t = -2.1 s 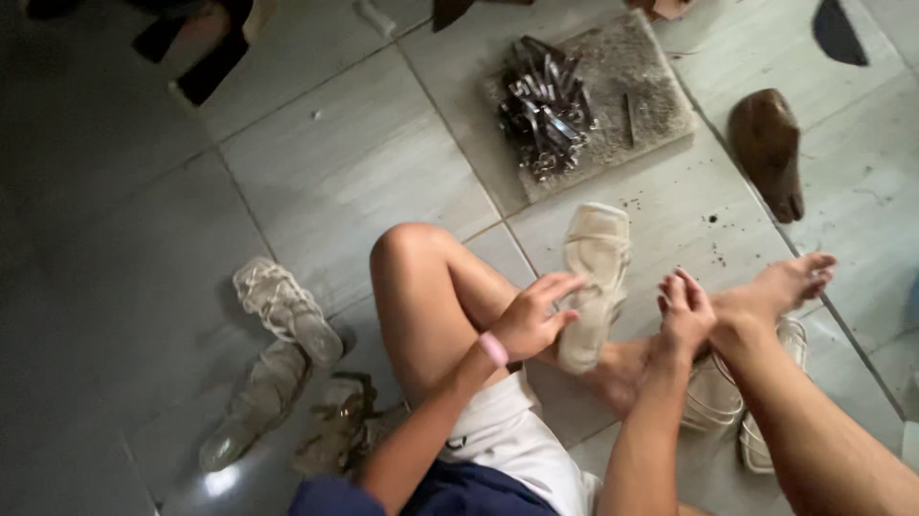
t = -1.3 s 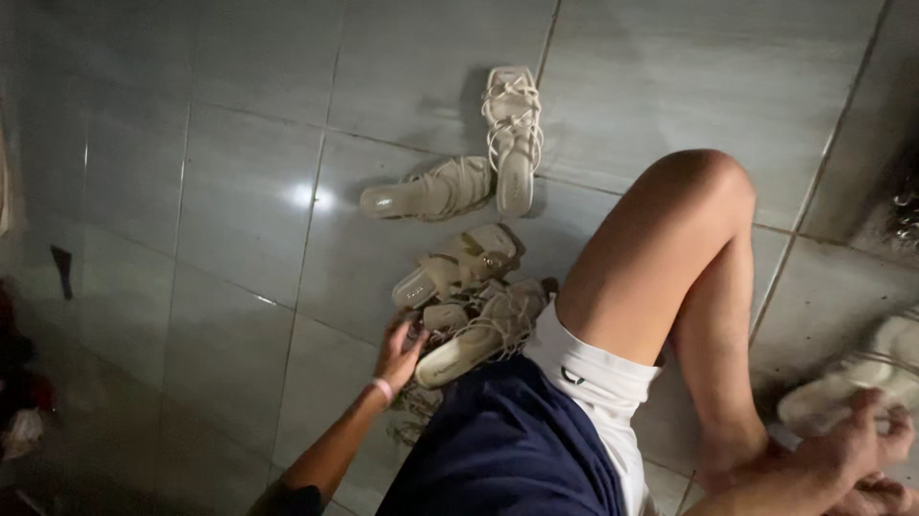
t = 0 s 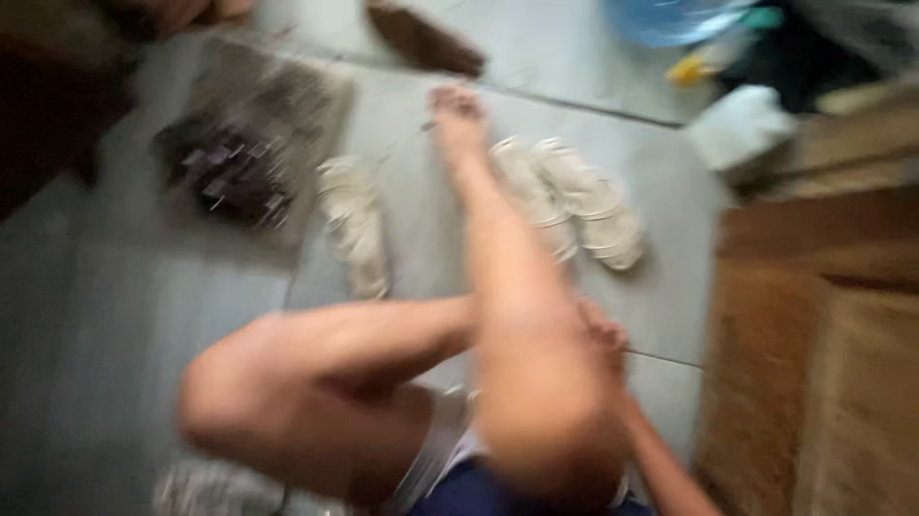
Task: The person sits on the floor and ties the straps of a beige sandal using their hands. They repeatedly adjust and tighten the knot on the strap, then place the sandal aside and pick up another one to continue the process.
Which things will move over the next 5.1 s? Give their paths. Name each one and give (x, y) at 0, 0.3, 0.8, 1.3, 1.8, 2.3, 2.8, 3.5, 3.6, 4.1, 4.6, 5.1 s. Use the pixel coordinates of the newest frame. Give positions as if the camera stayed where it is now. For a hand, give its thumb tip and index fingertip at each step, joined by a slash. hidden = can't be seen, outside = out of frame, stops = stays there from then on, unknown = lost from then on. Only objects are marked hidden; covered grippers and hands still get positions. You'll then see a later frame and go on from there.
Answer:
beige sandal with thin straps and bow: (355, 226) (355, 226) (355, 226) (355, 226) (355, 226) (355, 226) (410, 178) (430, 220) (428, 217) (420, 206) stops
thin beige cord: hidden hidden hidden hidden (166, 238) (437, 134) (462, 202) (453, 236) (453, 234) (414, 162) (403, 123) (409, 128)
left hand: (545, 188)/(553, 185) (601, 218)/(569, 186) (571, 260)/(564, 172) (237, 291)/(211, 278) (38, 211)/(115, 186) (440, 122)/(447, 121) (412, 138)/(418, 123) (419, 175)/(418, 179) (422, 174)/(421, 177) (399, 121)/(405, 121) (412, 148)/(408, 109) (407, 141)/(412, 135)
right hand: (553, 291)/(572, 257) (593, 140)/(619, 123) (531, 5)/(586, 34) (543, 4)/(586, 29) (577, 12)/(596, 34) (463, 167)/(471, 149) (458, 175)/(460, 177) (434, 194)/(432, 199) (434, 192)/(432, 197) (437, 228)/(444, 201) (424, 180)/(409, 163) (419, 171)/(414, 160)

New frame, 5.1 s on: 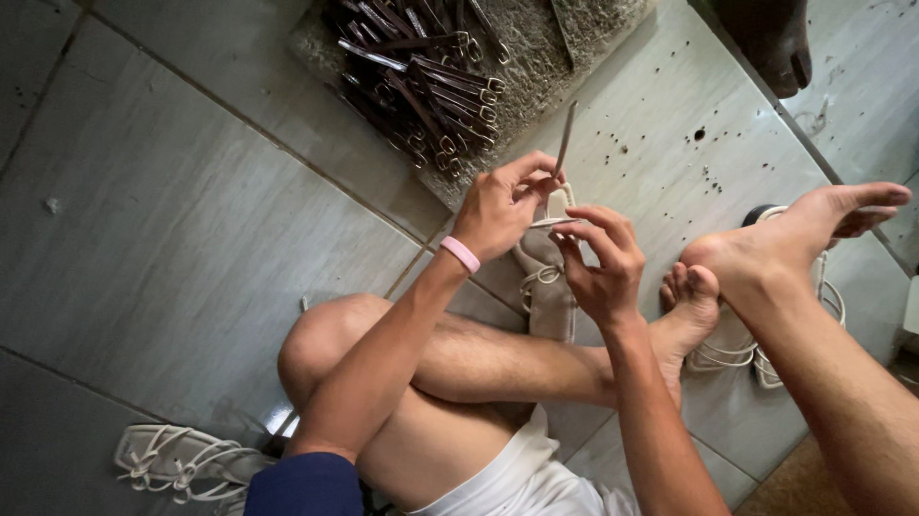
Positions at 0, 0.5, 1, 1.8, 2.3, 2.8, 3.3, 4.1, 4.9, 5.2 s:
thin beige cord: (559, 169) (572, 186) (572, 157) (605, 182) (590, 165) (578, 149) (566, 148) (556, 150) (569, 155) (571, 161)
left hand: (552, 187)/(558, 175) (558, 227)/(563, 170) (570, 231)/(574, 211) (553, 231)/(558, 221) (567, 226)/(561, 219) (555, 218)/(551, 214) (556, 225)/(551, 221) (557, 230)/(549, 224) (563, 223)/(551, 218) (559, 226)/(556, 219)
right hand: (562, 235)/(564, 226) (561, 228)/(565, 213) (580, 195)/(562, 179) (583, 200)/(578, 192) (582, 185)/(567, 180) (568, 234)/(584, 211) (570, 228)/(582, 217) (573, 238)/(573, 221) (558, 184)/(553, 182) (558, 185)/(552, 179)

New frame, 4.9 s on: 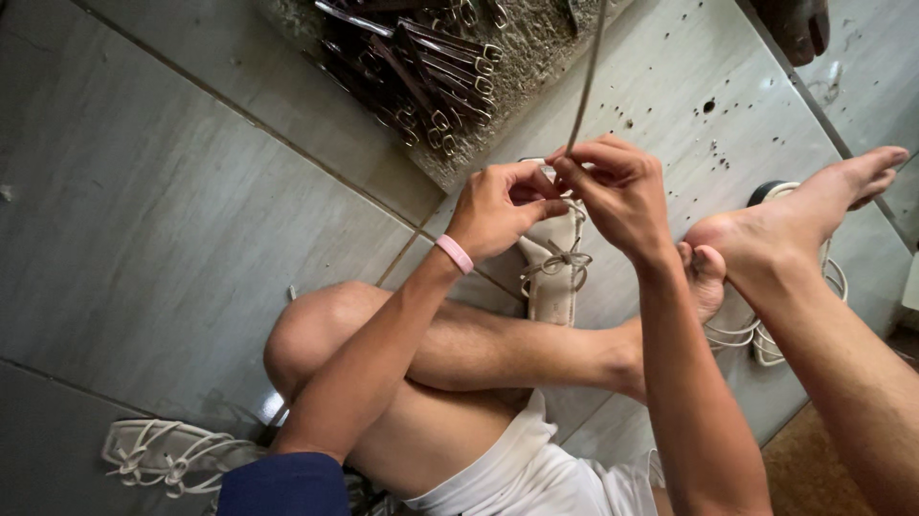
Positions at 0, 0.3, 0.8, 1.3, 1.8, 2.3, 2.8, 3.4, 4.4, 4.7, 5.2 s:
beige sandal with thin straps and bow: (553, 257) (552, 258) (549, 259) (549, 259) (549, 260) (552, 260) (551, 262) (549, 255) (551, 246) (532, 246) (537, 243)
thin beige cord: (574, 132) (576, 139) (595, 228) (585, 294) (607, 266) (620, 254) (597, 270) (562, 264) (558, 229) (532, 222) (553, 190)
left hand: (564, 206)/(552, 200) (560, 209)/(558, 201) (554, 197)/(550, 195) (559, 209)/(547, 205) (555, 218)/(551, 215) (560, 210)/(554, 203) (558, 211)/(552, 210) (556, 210)/(548, 212) (558, 203)/(545, 202) (543, 197)/(532, 196) (536, 175)/(535, 176)
right hand: (561, 164)/(555, 161) (562, 165)/(555, 158) (663, 236)/(621, 216) (586, 295)/(581, 269) (613, 244)/(599, 230) (623, 235)/(608, 226) (605, 335)/(612, 319) (541, 263)/(535, 248) (538, 234)/(553, 218) (569, 215)/(579, 192) (586, 214)/(589, 218)

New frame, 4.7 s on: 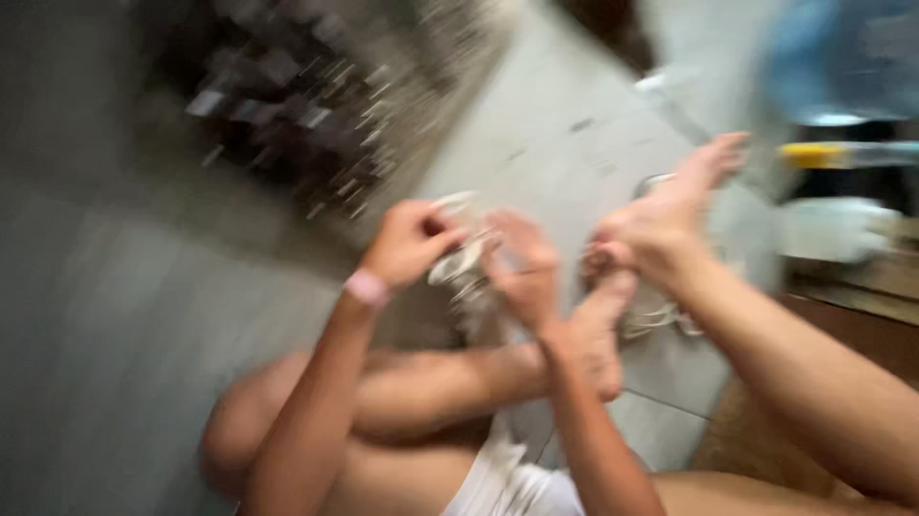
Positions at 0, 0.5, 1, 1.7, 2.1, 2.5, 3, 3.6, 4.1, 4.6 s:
beige sandal with thin straps and bow: (467, 280) (473, 275) (471, 266) (488, 272) (501, 282) (493, 282) stops
thin beige cord: (459, 258) (470, 225) (466, 219) (484, 228) (490, 237) (484, 242) stops
left hand: (464, 234)/(455, 235) (454, 215)/(455, 216) (445, 211)/(449, 210) (463, 206)/(466, 211) (481, 222)/(481, 223) (474, 224)/(476, 227) (472, 224)/(472, 225) (468, 219)/(467, 221) (472, 219)/(467, 221) (474, 221)/(473, 215)
right hand: (489, 244)/(491, 222) (502, 240)/(508, 243) (530, 260)/(543, 230) (503, 261)/(509, 255) (500, 255)/(501, 242) (499, 257)/(500, 247) (494, 258)/(498, 247) (492, 258)/(494, 249) (495, 263)/(501, 254) (488, 254)/(493, 246)

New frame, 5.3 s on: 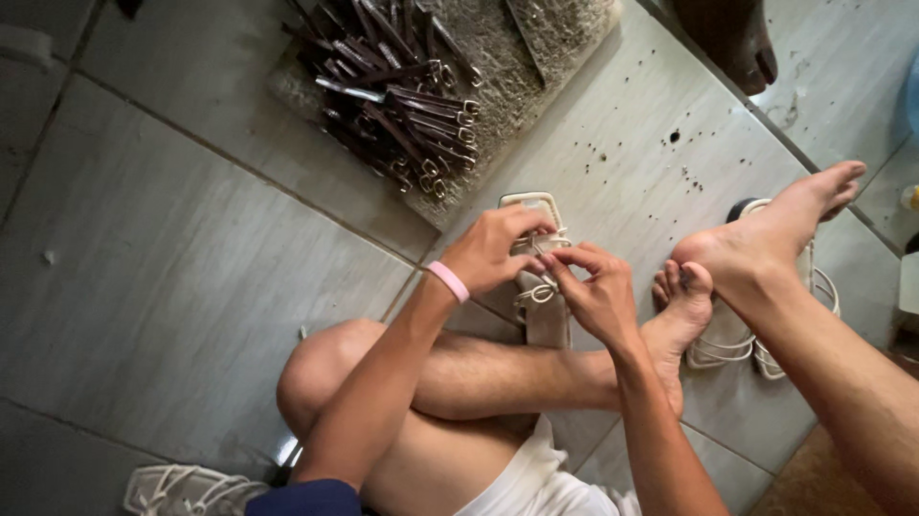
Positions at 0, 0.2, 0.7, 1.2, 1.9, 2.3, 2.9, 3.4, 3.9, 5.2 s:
thin beige cord: (538, 247) (538, 244) (544, 244) (573, 256) (587, 250) (557, 237) (550, 237) (546, 237) (546, 239) (520, 245)
left hand: (540, 262)/(547, 225) (535, 247)/(542, 227) (531, 238)/(537, 222) (533, 243)/(536, 217) (534, 241)/(538, 224) (530, 239)/(537, 223) (528, 237)/(540, 223) (531, 238)/(539, 222) (532, 237)/(526, 220) (483, 254)/(479, 252)
right hand: (549, 258)/(549, 251) (549, 258)/(550, 251) (550, 260)/(549, 254) (613, 292)/(623, 289) (635, 251)/(628, 232) (583, 251)/(580, 238) (566, 238)/(571, 224) (554, 232)/(558, 221) (564, 225)/(562, 214) (565, 236)/(545, 214)

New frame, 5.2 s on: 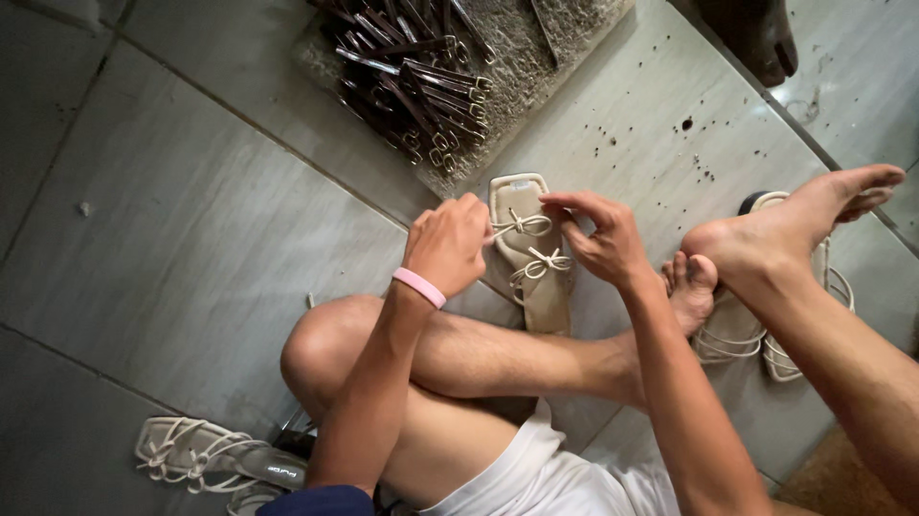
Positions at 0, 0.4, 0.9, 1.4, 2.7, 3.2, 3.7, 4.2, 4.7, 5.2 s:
beige sandal with thin straps and bow: (536, 262) (536, 262) (566, 234) (576, 174) (562, 203) (590, 218) (598, 228) (603, 243) (602, 253) (607, 256)
thin beige cord: (520, 224) (534, 218) (534, 213) (558, 248) (557, 283) (570, 295) (568, 300) (573, 312) (573, 321) (573, 323)
left hand: (483, 232)/(479, 229) (520, 234)/(532, 194) (537, 226)/(554, 196) (562, 257)/(555, 222) (560, 295)/(548, 258) (571, 305)/(563, 274) (569, 305)/(560, 291) (575, 323)/(580, 297) (573, 329)/(579, 311) (571, 330)/(581, 315)
right hand: (564, 218)/(545, 195) (562, 229)/(564, 200) (598, 256)/(629, 218) (586, 280)/(588, 256) (594, 286)/(609, 268) (595, 303)/(592, 287) (601, 305)/(596, 293) (600, 315)/(596, 303) (604, 326)/(601, 316) (603, 328)/(597, 317)

